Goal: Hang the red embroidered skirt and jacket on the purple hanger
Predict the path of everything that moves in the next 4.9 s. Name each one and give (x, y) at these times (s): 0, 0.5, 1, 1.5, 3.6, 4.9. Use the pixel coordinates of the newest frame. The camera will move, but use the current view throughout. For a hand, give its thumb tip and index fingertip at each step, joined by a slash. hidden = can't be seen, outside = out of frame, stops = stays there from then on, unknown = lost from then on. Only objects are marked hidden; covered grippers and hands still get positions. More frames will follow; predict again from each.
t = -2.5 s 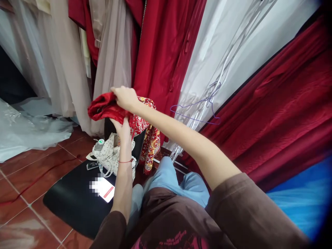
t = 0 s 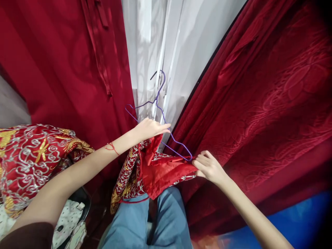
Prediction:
red embroidered skirt: (153, 173) (154, 170) (156, 160) (153, 161) (136, 152) (159, 159)
purple wire hanger: (157, 121) (155, 119) (148, 115) (147, 114) (144, 115) (158, 117)
left hand: (169, 133)/(169, 127) (173, 132)/(164, 126) (178, 128)/(170, 123) (169, 135)/(162, 120) (101, 101)/(102, 108) (127, 116)/(126, 123)
right hand: (194, 170)/(195, 169) (192, 167)/(196, 165) (184, 126)/(185, 130) (173, 132)/(171, 130) (164, 140)/(172, 145) (199, 126)/(198, 127)

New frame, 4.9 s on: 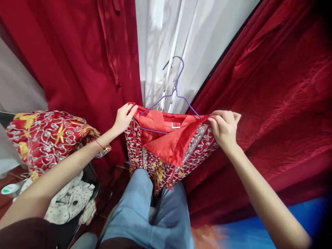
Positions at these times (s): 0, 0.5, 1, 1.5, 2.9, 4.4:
red embroidered skirt: (166, 149) (161, 147) (163, 146) (161, 146) (149, 145) (165, 139)
left hand: (137, 106)/(135, 113) (133, 108)/(132, 114) (134, 107)/(132, 112) (134, 108)/(133, 117) (134, 122)/(139, 118) (140, 128)/(142, 127)
right hand: (209, 118)/(207, 120) (191, 125)/(189, 117) (172, 129)/(170, 128) (148, 118)/(148, 116) (140, 109)/(140, 110) (143, 148)/(144, 149)

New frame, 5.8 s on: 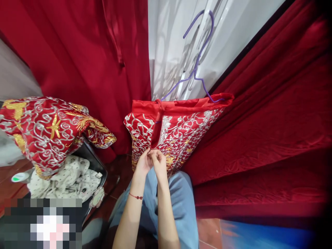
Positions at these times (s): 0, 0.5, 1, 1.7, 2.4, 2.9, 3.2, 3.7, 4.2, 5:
red embroidered skirt: (172, 133) (172, 133) (171, 133) (159, 136) (172, 135) (170, 138) (175, 134) stops
right hand: (152, 152)/(150, 154) (151, 150)/(151, 154) (151, 147)/(149, 149) (152, 112)/(150, 116) (144, 104)/(145, 112) (143, 97)/(147, 100) (157, 142)/(158, 141) (161, 175)/(159, 167) (173, 167)/(172, 161) (159, 167)/(157, 157)

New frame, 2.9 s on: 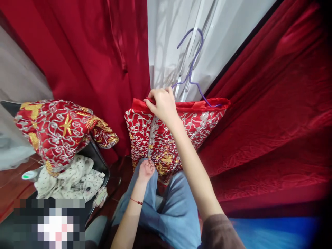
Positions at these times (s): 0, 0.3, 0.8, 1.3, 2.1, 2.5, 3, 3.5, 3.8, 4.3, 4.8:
red embroidered skirt: (170, 137) (174, 133) (176, 133) (175, 134) (175, 133) (173, 132) (173, 131) (174, 129) (173, 128) (174, 129) (174, 132)
left hand: (149, 161)/(150, 160) (150, 159)/(151, 159) (159, 156)/(160, 155) (156, 156)/(157, 159) (159, 159)/(159, 158) (156, 156)/(156, 153) (153, 156)/(151, 159) (150, 158)/(149, 156) (152, 160)/(151, 157) (152, 158)/(150, 156) (148, 154)/(145, 150)
right hand: (145, 99)/(148, 102) (158, 138)/(158, 137) (162, 169)/(160, 162) (173, 162)/(172, 157) (160, 163)/(158, 155) (166, 161)/(163, 161) (157, 160)/(153, 164) (150, 154)/(150, 155) (153, 154)/(152, 153) (157, 160)/(153, 159) (173, 157)/(173, 153)

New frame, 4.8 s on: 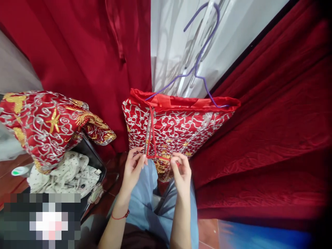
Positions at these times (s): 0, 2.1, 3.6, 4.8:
red embroidered skirt: (174, 131) (171, 141) (173, 144) (172, 141)
left hand: (144, 155)/(142, 150) (146, 111)/(147, 114) unknown
right hand: (172, 159)/(172, 154) (167, 102)/(164, 108) (165, 114)/(165, 116) (170, 108)/(167, 108)

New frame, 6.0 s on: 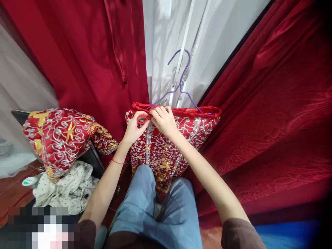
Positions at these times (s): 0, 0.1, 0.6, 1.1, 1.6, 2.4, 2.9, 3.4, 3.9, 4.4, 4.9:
red embroidered jacket: (65, 138) (65, 138) (65, 138) (65, 138) (65, 138) (65, 138) (65, 138) (58, 143) (42, 147) (70, 132) (108, 143)
left hand: (149, 122)/(146, 115) (148, 121)/(146, 117) (143, 128)/(140, 120) (137, 116)/(135, 120) (137, 113)/(135, 105) (136, 103)/(134, 105) (128, 124)/(126, 119) (88, 146)/(99, 151) (79, 144)/(87, 139) (61, 142)/(50, 134) (119, 103)/(112, 103)
right hand: (152, 115)/(149, 114) (152, 116)/(149, 116) (155, 124)/(155, 118) (164, 117)/(161, 118) (184, 117)/(186, 110) (215, 109)/(212, 112) (206, 115)/(209, 108) (97, 144)/(83, 134) (39, 147)/(41, 146) (82, 95)/(73, 95) (122, 107)/(131, 102)

